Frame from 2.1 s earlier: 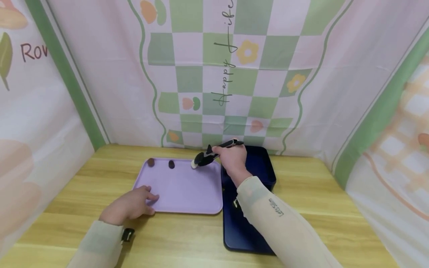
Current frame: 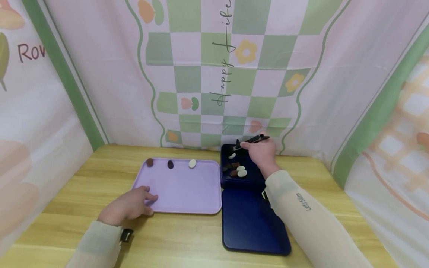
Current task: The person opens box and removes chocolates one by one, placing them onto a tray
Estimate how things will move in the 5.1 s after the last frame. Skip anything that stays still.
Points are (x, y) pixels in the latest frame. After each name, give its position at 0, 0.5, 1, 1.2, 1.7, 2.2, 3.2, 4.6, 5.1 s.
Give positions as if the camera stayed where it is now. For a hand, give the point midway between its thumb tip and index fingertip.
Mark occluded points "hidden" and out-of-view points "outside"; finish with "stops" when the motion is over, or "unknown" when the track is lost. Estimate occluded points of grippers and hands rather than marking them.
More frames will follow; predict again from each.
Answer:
black tongs: (249, 143) (254, 143) (261, 143) (260, 143) (269, 144) (260, 138) (221, 152) (225, 147) (270, 149)
white oval chocolate: (233, 156) (240, 156) (246, 157) (246, 157) (242, 155) (230, 148) (211, 164) stops
right hand: (256, 140) (260, 140) (269, 143) (268, 143) (279, 139) (272, 132) (231, 152) (232, 148) (279, 148)

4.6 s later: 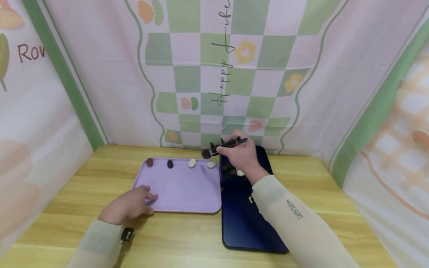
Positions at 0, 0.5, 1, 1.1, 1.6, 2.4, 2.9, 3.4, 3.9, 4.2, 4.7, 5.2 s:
black tongs: (224, 147) (269, 149) (265, 164) (263, 164) (268, 164) (278, 159) (244, 148) (196, 146) (174, 154) (167, 158) (169, 158) (174, 158)
white oval chocolate: (241, 173) (241, 173) (241, 173) hidden hidden hidden hidden hidden hidden hidden (148, 173) (146, 173)
right hand: (232, 147) (278, 148) (272, 163) (271, 163) (274, 164) (287, 159) (259, 146) (210, 145) (185, 152) (177, 157) (177, 156) (183, 156)

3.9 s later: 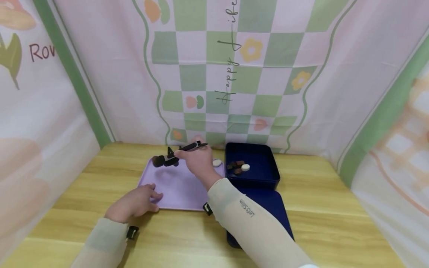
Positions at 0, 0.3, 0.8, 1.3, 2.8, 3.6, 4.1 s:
black tongs: (180, 153) (173, 156) (174, 157) (179, 156) (268, 158) (265, 160) (273, 159)
white oval chocolate: (245, 167) (245, 167) (245, 167) (245, 167) (245, 167) (252, 169) (260, 167)
right hand: (190, 150) (182, 155) (182, 154) (188, 154) (276, 158) (273, 160) (279, 159)

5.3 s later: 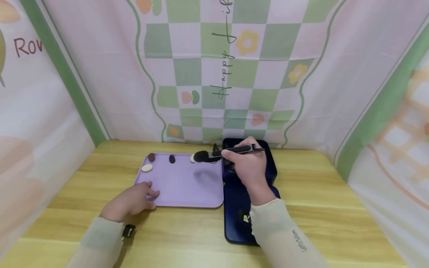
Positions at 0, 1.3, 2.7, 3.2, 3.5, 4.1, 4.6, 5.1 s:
black tongs: (228, 153) (191, 158) (251, 158) (257, 156) (257, 157) (266, 153) (253, 150) (213, 156)
right hand: (238, 151) (198, 158) (260, 158) (264, 157) (264, 158) (272, 153) (261, 148) (221, 156)

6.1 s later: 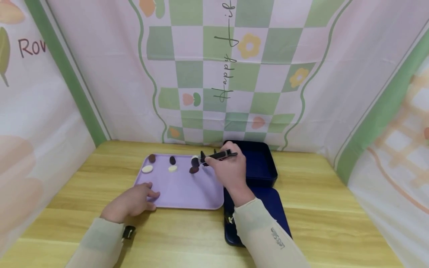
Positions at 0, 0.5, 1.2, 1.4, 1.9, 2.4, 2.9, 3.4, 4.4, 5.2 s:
black tongs: (214, 157) (264, 151) (255, 154) (256, 155) (260, 155) (263, 156) (267, 150) (247, 153) (223, 165) (227, 161)
brown rectangular chocolate: (238, 161) (238, 161) (238, 161) (240, 161) (247, 162) (253, 163) hidden hidden (208, 173) (215, 169)
right hand: (223, 157) (270, 151) (262, 154) (263, 154) (266, 155) (270, 157) (274, 151) (255, 152) (229, 168) (235, 160)

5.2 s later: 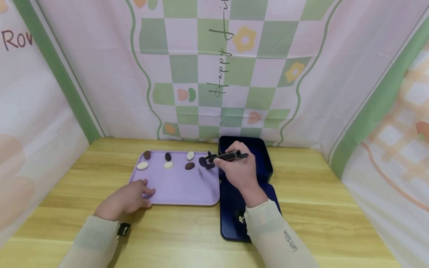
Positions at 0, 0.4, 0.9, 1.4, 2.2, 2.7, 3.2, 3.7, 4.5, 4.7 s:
black tongs: (223, 158) (256, 146) (243, 153) (246, 152) (252, 152) (250, 146) (208, 146) (173, 159) (171, 160) (165, 160)
dark chocolate piece: (226, 158) (226, 158) (226, 158) (231, 159) (236, 159) (212, 163) (186, 167) (157, 172) (153, 176) (147, 176)
right hand: (231, 157) (263, 145) (250, 153) (253, 152) (258, 151) (258, 145) (215, 147) (180, 159) (179, 160) (172, 161)

